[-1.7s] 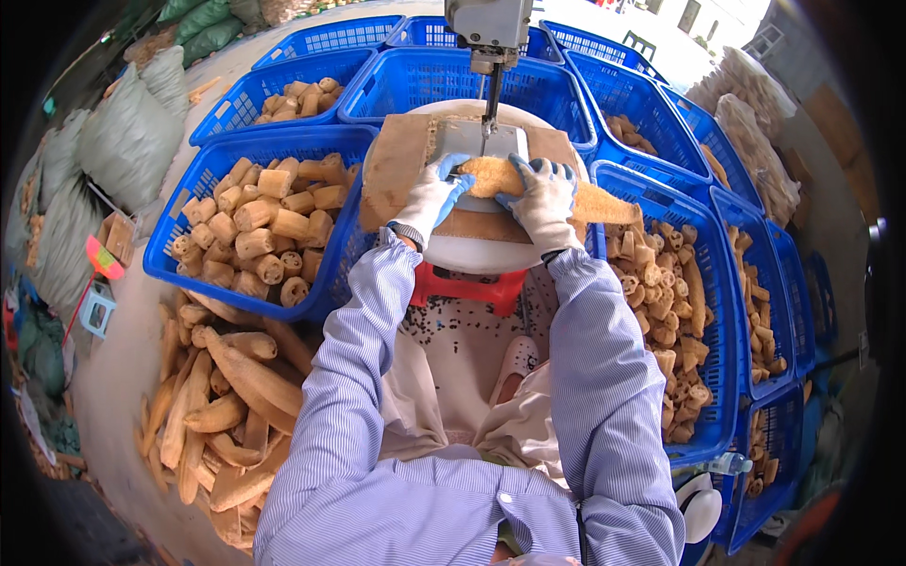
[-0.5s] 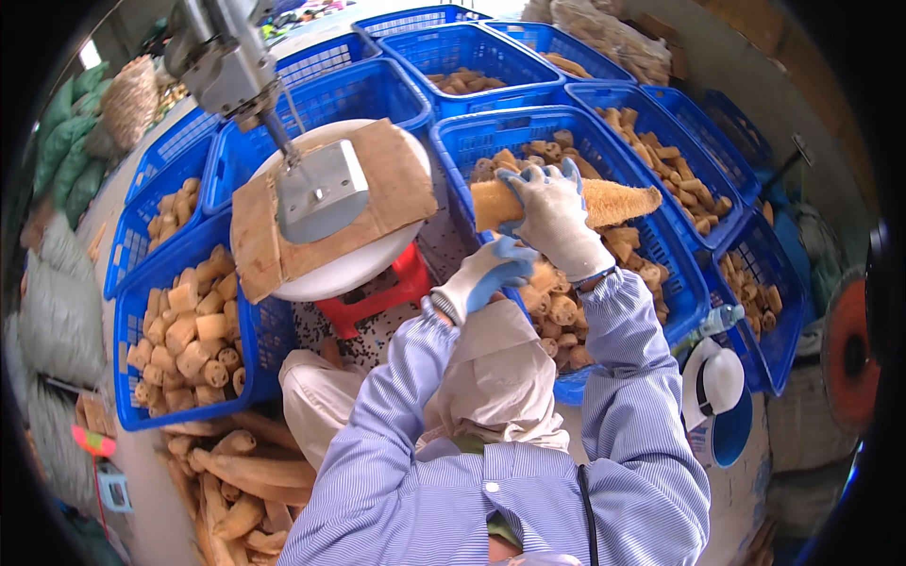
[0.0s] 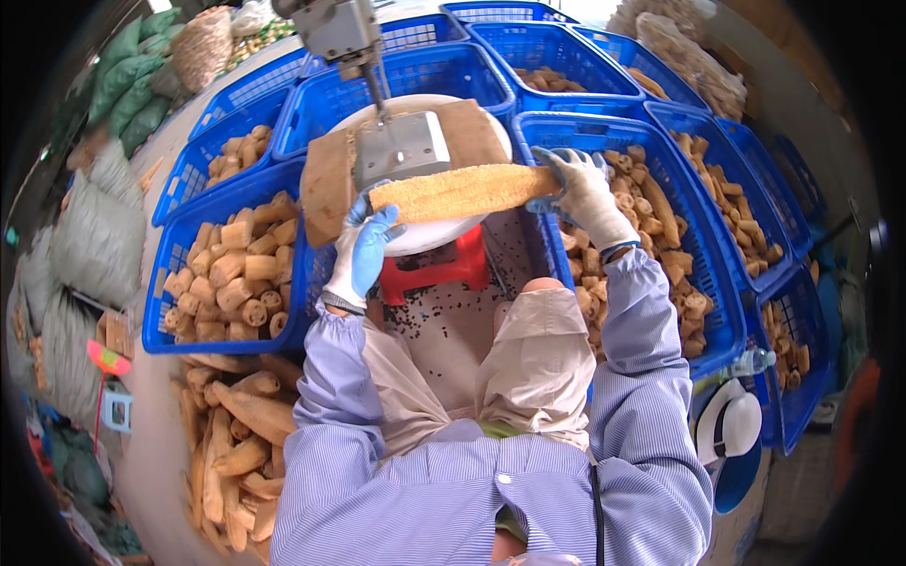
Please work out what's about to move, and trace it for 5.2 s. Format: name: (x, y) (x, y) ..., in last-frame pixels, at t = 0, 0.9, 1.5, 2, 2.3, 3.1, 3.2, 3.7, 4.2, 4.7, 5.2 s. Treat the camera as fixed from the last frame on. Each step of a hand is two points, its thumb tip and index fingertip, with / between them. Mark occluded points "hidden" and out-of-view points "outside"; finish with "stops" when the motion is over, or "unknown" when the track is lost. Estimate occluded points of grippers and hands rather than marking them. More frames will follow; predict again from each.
long dried loofah: (464, 191) (357, 180) (353, 166) (168, 215) (66, 168) hidden hidden hidden hidden hidden hidden
long tapered dried loofah: hidden hidden hidden hidden hidden (312, 417) (304, 419) (242, 411) (404, 227) (450, 175) (500, 160)
small loofah tip: hidden hidden (415, 142) (500, 154) (522, 157) hidden hidden hidden hidden hidden hidden
left hand: (388, 207)/(388, 187) (295, 204)/(297, 194) (296, 181)/(294, 180) (176, 298)/(160, 295) (134, 174)/(93, 207) (265, 380)/(232, 396) (266, 394)/(246, 410) (220, 384)/(197, 384) (306, 287)/(228, 272) (363, 233)/(351, 205) (399, 195)/(386, 172)
right hand: (539, 206)/(536, 149) (418, 169)/(419, 148) (417, 146)/(421, 138) (505, 164)/(508, 148) (531, 167)/(532, 155) (642, 257)/(649, 251) (646, 250)/(652, 243) (418, 302)/(427, 223) (461, 201)/(438, 177) (532, 158)/(558, 148) (442, 201)/(427, 145)

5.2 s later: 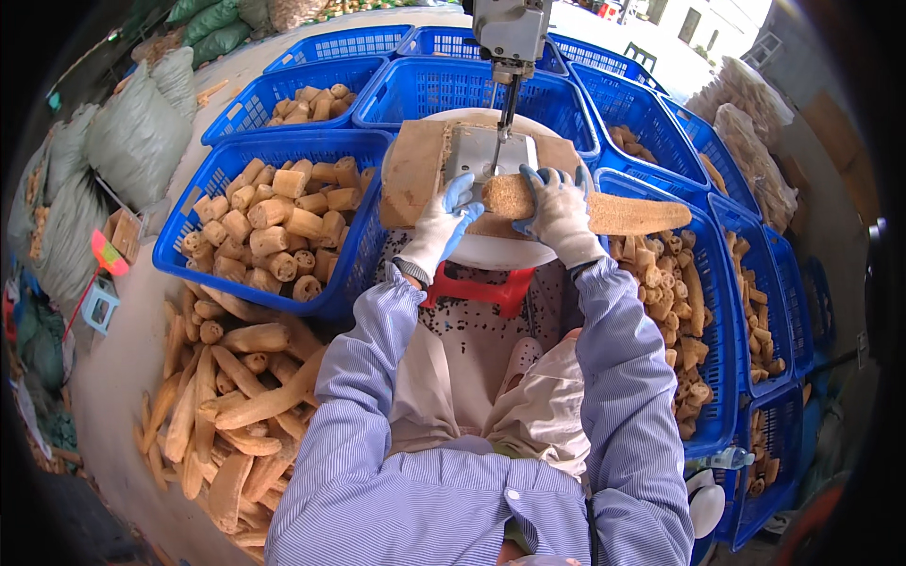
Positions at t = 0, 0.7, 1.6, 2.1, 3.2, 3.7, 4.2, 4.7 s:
long tapered dried loofah: (583, 208) (584, 188) (591, 194) (737, 338) (550, 185) (550, 174) (546, 170) (546, 164)
left hand: (484, 207)/(476, 180) (480, 176)/(480, 173) (479, 187)/(475, 180) (639, 308)/(645, 306) (470, 184)/(457, 156) (465, 173)/(455, 139) (450, 155)/(455, 138) (445, 133)/(444, 143)
right hand: (521, 227)/(524, 169) (520, 190)/(517, 151) (542, 209)/(542, 150) (678, 328)/(693, 282) (524, 211)/(527, 158) (522, 200)/(527, 149) (516, 193)/(525, 137) (510, 180)/(526, 139)

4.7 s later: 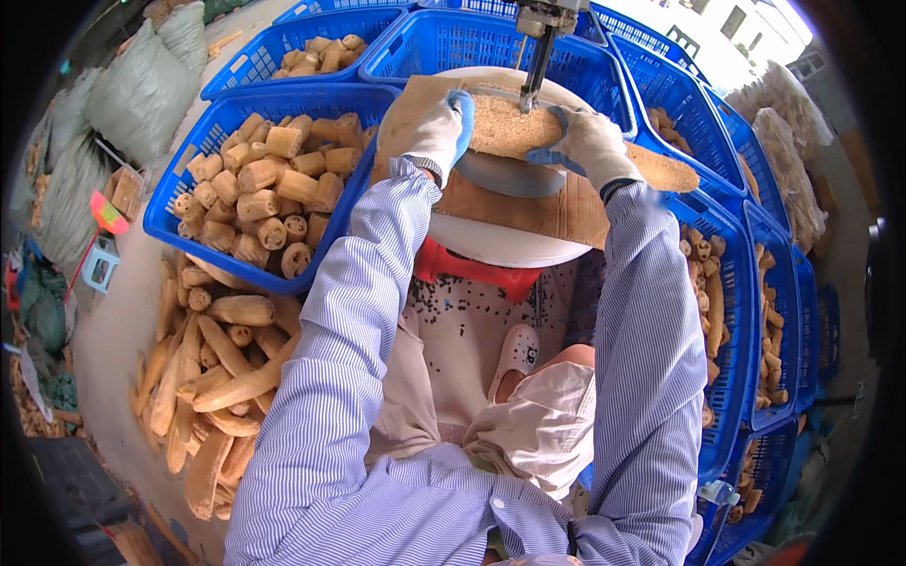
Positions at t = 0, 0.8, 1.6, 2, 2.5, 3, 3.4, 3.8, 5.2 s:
long tapered dried loofah: (578, 144) (568, 147) (567, 145) (598, 179) (586, 212) (559, 164) (562, 153) (562, 148) (556, 145)
short loofah segment: hidden hidden hidden (326, 91) (283, 150) stops
left hand: (459, 95)/(458, 106) (462, 87)/(456, 103) (465, 81)/(456, 96) (308, 99)/(330, 104) (506, 209)/(495, 156) (480, 157)/(477, 123) (470, 138)/(475, 107) (471, 116)/(480, 98) (468, 82)/(459, 96)
right hand: (532, 158)/(557, 111) (535, 138)/(553, 123) (536, 135)/(561, 120) (558, 178)/(565, 129) (524, 244)/(536, 162) (547, 195)/(552, 133) (546, 187)/(549, 122) (539, 170)/(550, 110) (532, 139)/(549, 127)

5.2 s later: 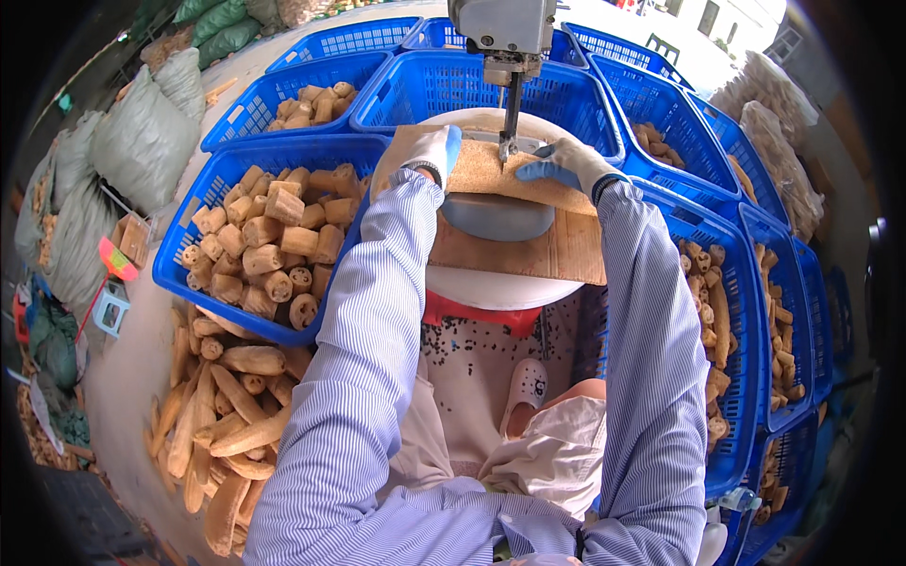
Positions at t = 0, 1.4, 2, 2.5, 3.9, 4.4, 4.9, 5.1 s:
long tapered dried loofah: (541, 180) (483, 215) (487, 210) (480, 207) (474, 218) (445, 195) (445, 187) (444, 184)
left hand: (449, 127)/(442, 141) (411, 220)/(409, 181) (431, 215)/(420, 177) (396, 197)/(400, 192) (408, 224)/(396, 186) (378, 195)/(366, 171) (389, 181)/(373, 161) (389, 171)/(374, 159)
right hand: (515, 178)/(532, 162) (522, 244)/(557, 188) (528, 240)/(554, 178) (549, 219)/(539, 226) (563, 240)/(591, 184) (511, 214)/(526, 175) (513, 207)/(519, 172) (512, 201)/(518, 170)

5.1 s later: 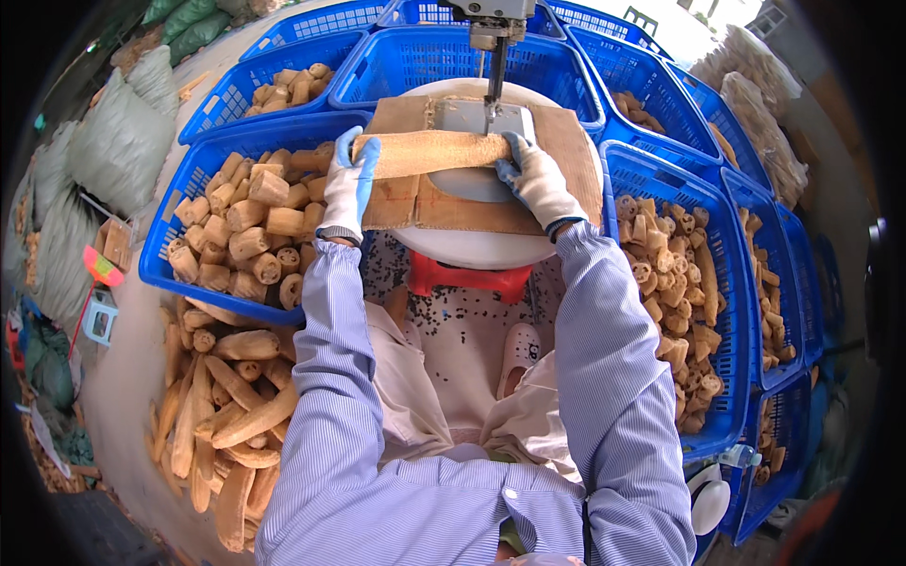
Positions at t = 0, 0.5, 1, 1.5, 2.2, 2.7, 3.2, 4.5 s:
long tapered dried loofah: (432, 150) (433, 139) (376, 140) (429, 180) (436, 174) (479, 168) (501, 166) (499, 149)
small loofah tip: hidden (498, 135) (570, 171) hidden hidden hidden hidden hidden
left hand: (378, 139)/(362, 129) (373, 112)/(363, 129) (325, 146)/(349, 156) (350, 173)/(363, 165) (376, 155)/(378, 154) (417, 173)/(415, 139) (448, 180)/(438, 132) (450, 136)/(448, 121)
right hand: (499, 165)/(504, 135) (499, 143)/(511, 140) (583, 174)/(571, 178) (572, 234)/(609, 184) (500, 185)/(505, 158) (519, 190)/(546, 138) (536, 189)/(549, 146) (517, 179)/(535, 128)

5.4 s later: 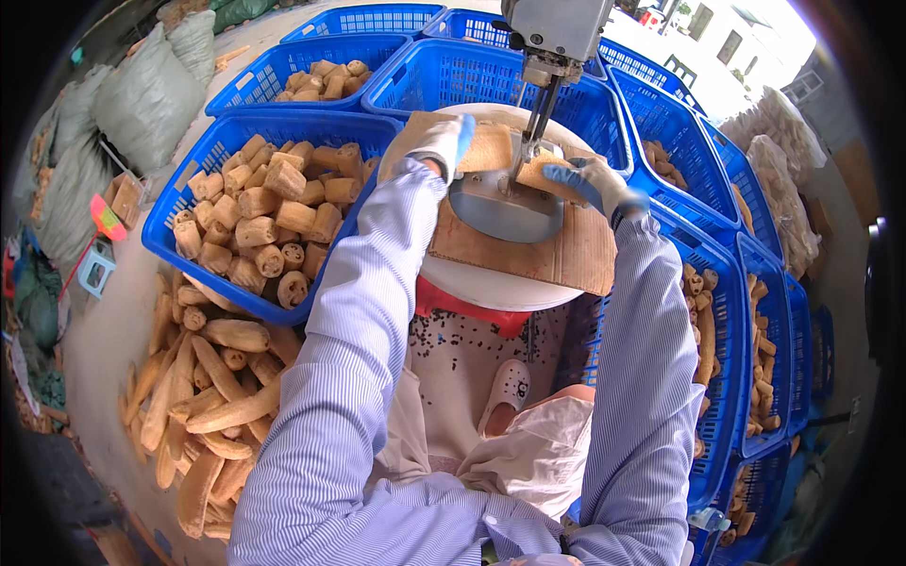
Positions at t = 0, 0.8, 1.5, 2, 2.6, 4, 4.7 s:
long tapered dried loofah: (553, 175) (503, 205) (495, 190) (500, 179) (491, 171) hidden hidden
thick dried loofah: (236, 334) (236, 334) (236, 334) (236, 334) (236, 334) (239, 333) (232, 363)
short loofah segment: (483, 147) (281, 183) (281, 183) (281, 183) (281, 183) hidden hidden
left hand: (453, 115)/(446, 128) (478, 208)/(472, 168) (472, 189)/(469, 155) (465, 165)/(466, 148) (465, 141)/(458, 150) (262, 319)/(262, 326) (274, 379)/(290, 355)
right hand: (540, 170)/(556, 174) (518, 240)/(540, 187) (516, 221)/(531, 180) (515, 205)/(532, 173) (516, 176)/(524, 171) (666, 320)/(676, 309) (656, 327)/(666, 309)

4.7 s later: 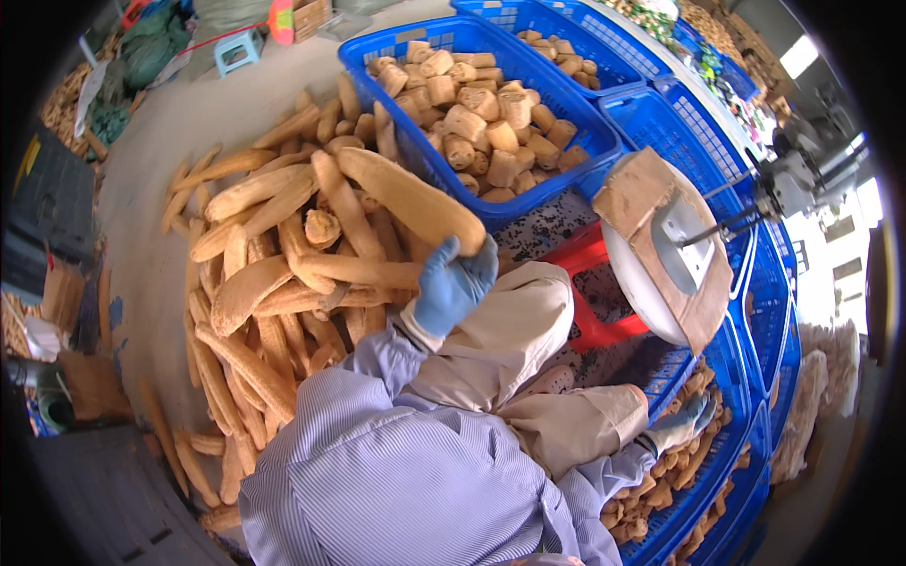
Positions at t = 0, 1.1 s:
thick dried loofah: (411, 198) (717, 327)
left hand: (446, 238)/(473, 230) (665, 261)/(669, 244)
right hand: (703, 400)/(712, 395) (669, 297)/(697, 263)

